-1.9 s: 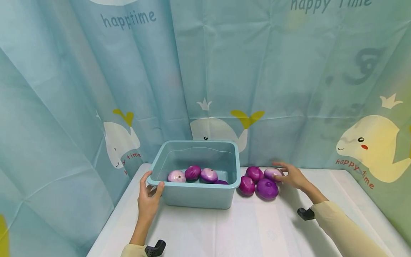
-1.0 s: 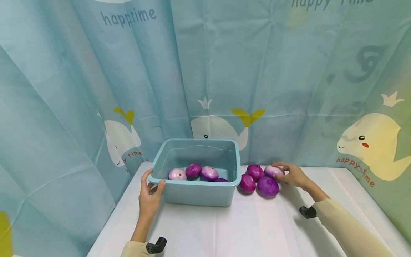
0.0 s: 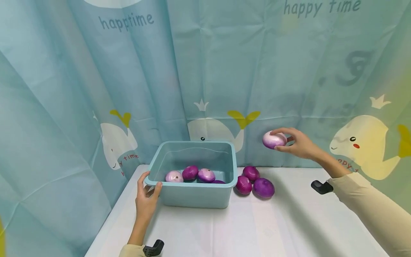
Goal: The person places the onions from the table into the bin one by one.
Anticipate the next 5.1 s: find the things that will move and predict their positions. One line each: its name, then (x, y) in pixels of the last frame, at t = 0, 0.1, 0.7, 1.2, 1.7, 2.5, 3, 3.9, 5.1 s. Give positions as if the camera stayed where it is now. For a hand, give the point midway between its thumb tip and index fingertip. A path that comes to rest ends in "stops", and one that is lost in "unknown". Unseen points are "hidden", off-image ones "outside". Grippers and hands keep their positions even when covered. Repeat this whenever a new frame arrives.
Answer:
pale purple-white onion: (274, 140) (275, 136) (274, 130) (246, 129) (212, 139) (197, 151) (191, 181) stops
right hand: (274, 142) (275, 138) (273, 132) (245, 132) (211, 141) (196, 153) (194, 153) (222, 144) (263, 175)

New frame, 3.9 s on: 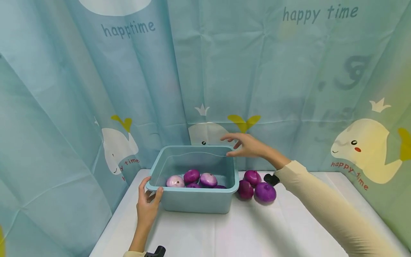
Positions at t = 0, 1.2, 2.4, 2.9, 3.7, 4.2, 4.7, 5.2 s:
large violet onion: (265, 192) (265, 192) (264, 193) (265, 194) (272, 179) (271, 145) (268, 140) (253, 139)
right hand: (223, 148) (264, 179) (264, 194) (264, 194) (270, 180) (270, 146) (267, 140) (251, 140)

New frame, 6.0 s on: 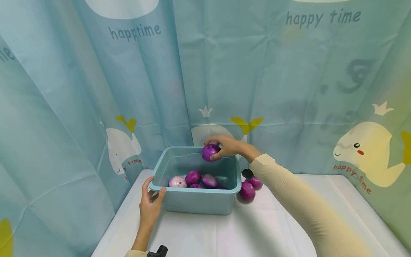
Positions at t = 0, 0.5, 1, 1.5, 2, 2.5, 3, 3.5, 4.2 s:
large violet onion: (211, 153) (202, 162) (200, 177) stops
right hand: (209, 153) (198, 163) (196, 162) (204, 151) (233, 147) (255, 154) (260, 161) (255, 175) (253, 179)

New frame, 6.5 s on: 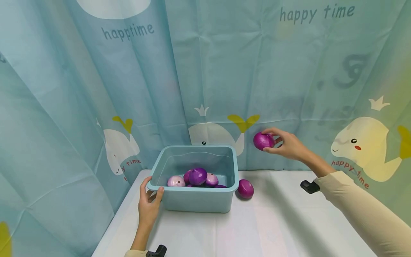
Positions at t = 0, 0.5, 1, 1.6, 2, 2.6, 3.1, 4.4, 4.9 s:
magenta onion: (263, 141) (251, 141) (225, 143) (205, 146) (196, 153) (196, 165) (207, 175) stops
right hand: (264, 143) (252, 143) (225, 145) (203, 148) (194, 155) (190, 154) (196, 152) (247, 152) (247, 163)

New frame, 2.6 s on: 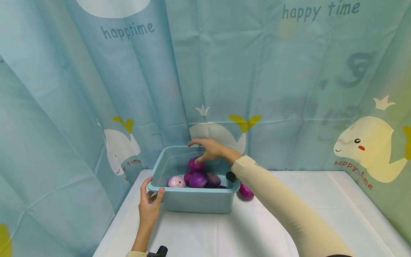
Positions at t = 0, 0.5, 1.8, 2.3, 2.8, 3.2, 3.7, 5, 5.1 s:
magenta onion: (196, 165) (209, 176) stops
magenta onion: (246, 192) (246, 192) (246, 192) (246, 192) (246, 192) (247, 188) (247, 188) (262, 159) (262, 155)
right hand: (191, 155) (197, 152) (248, 153) (248, 163) (246, 179) (245, 187) (245, 190) (258, 161) (258, 157)

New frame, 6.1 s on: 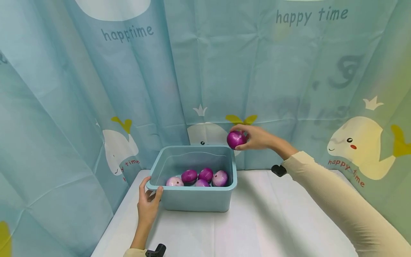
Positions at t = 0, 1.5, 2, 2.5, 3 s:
magenta onion: (236, 140) (197, 154) (195, 172) stops
right hand: (233, 141) (194, 156) (193, 156) (201, 154) (244, 160)

